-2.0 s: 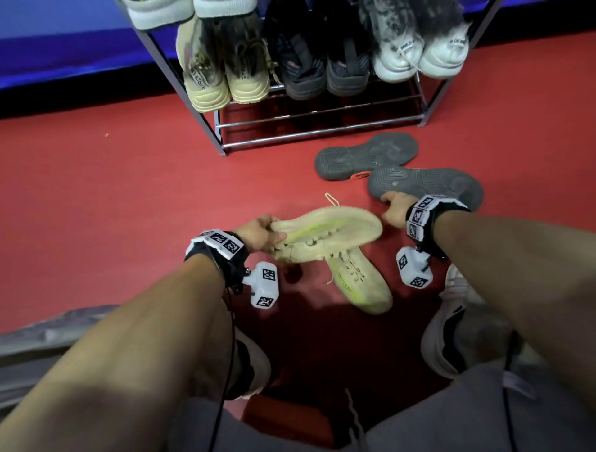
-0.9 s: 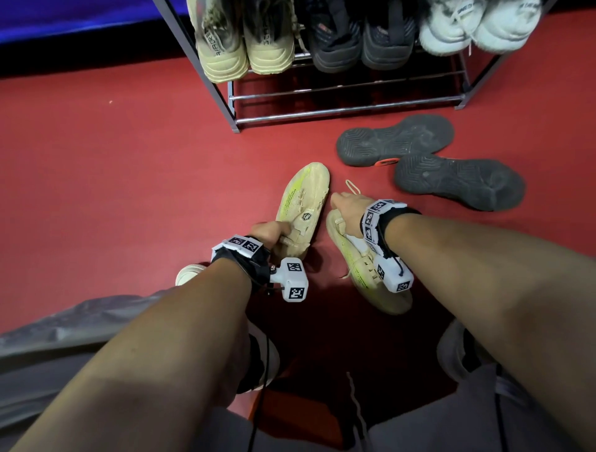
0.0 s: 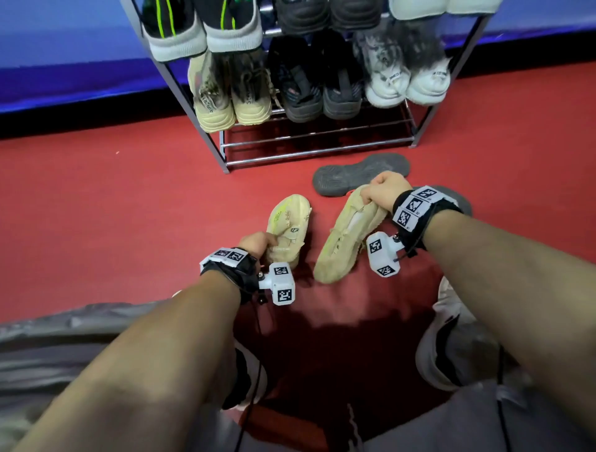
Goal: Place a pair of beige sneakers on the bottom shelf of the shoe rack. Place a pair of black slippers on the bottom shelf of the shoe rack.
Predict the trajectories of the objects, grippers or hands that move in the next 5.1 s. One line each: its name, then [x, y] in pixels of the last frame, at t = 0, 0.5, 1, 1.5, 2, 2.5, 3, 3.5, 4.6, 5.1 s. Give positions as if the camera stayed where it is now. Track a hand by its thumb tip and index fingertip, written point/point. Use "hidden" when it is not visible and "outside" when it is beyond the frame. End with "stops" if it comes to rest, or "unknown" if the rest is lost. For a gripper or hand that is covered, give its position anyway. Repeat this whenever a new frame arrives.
beige sneaker: [289, 229] [270, 201] [274, 189] [263, 152] [250, 150] [246, 146] stops
beige sneaker: [349, 233] [341, 197] [321, 172] [299, 143] [279, 143] [272, 146] [270, 144] stops
black slipper with red heel tab: [354, 175] [354, 175] [354, 175] [354, 175] [354, 175] [354, 175] [354, 175] [354, 175] [372, 168] [356, 181]
black slipper with red heel tab: [451, 199] [451, 199] [451, 199] [451, 199] [451, 199] [451, 199] [451, 199] [451, 199] [405, 208] [385, 202]
left hand: [281, 251]/[277, 250] [263, 218]/[267, 217] [271, 206]/[274, 208] [258, 167]/[253, 167] [242, 157]/[241, 155] [244, 158]/[237, 150] [246, 158]/[237, 156] [246, 167]/[244, 170] [341, 190]/[340, 173] [346, 195]/[334, 188]
right hand: [364, 202]/[372, 196] [379, 188]/[381, 181] [347, 183]/[344, 179] [306, 157]/[303, 153] [277, 150]/[291, 145] [271, 153]/[284, 148] [273, 154]/[275, 143] [275, 154]/[284, 147] [389, 200]/[382, 182] [394, 208]/[384, 186]

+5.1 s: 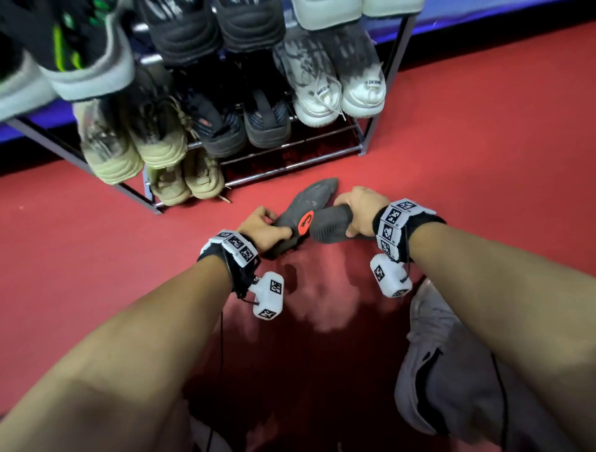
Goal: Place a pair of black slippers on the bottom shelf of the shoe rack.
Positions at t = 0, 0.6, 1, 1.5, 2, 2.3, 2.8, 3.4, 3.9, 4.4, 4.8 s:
black slipper with red heel tab: [301, 214] [256, 264] [260, 264] [269, 265] [271, 267] [271, 267] [261, 235] [256, 188] [254, 176] stops
black slipper with red heel tab: [341, 223] [297, 243] [295, 243] [312, 253] [314, 252] [314, 249] [312, 211] [304, 175] [293, 169] stops
left hand: [292, 232]/[277, 224] [241, 278]/[250, 286] [246, 299]/[246, 299] [262, 309]/[264, 309] [265, 307]/[270, 307] [263, 302]/[267, 304] [254, 272]/[261, 270] [251, 211]/[255, 206] [246, 181]/[249, 177] [242, 168]/[242, 177] [243, 170]/[241, 174]
right hand: [348, 238]/[334, 212] [326, 249]/[306, 233] [325, 266]/[307, 263] [320, 288]/[324, 264] [321, 292]/[320, 279] [326, 281]/[324, 275] [333, 232]/[333, 231] [318, 185]/[307, 168] [298, 161]/[300, 142] [300, 159]/[305, 148] [295, 162]/[300, 149]

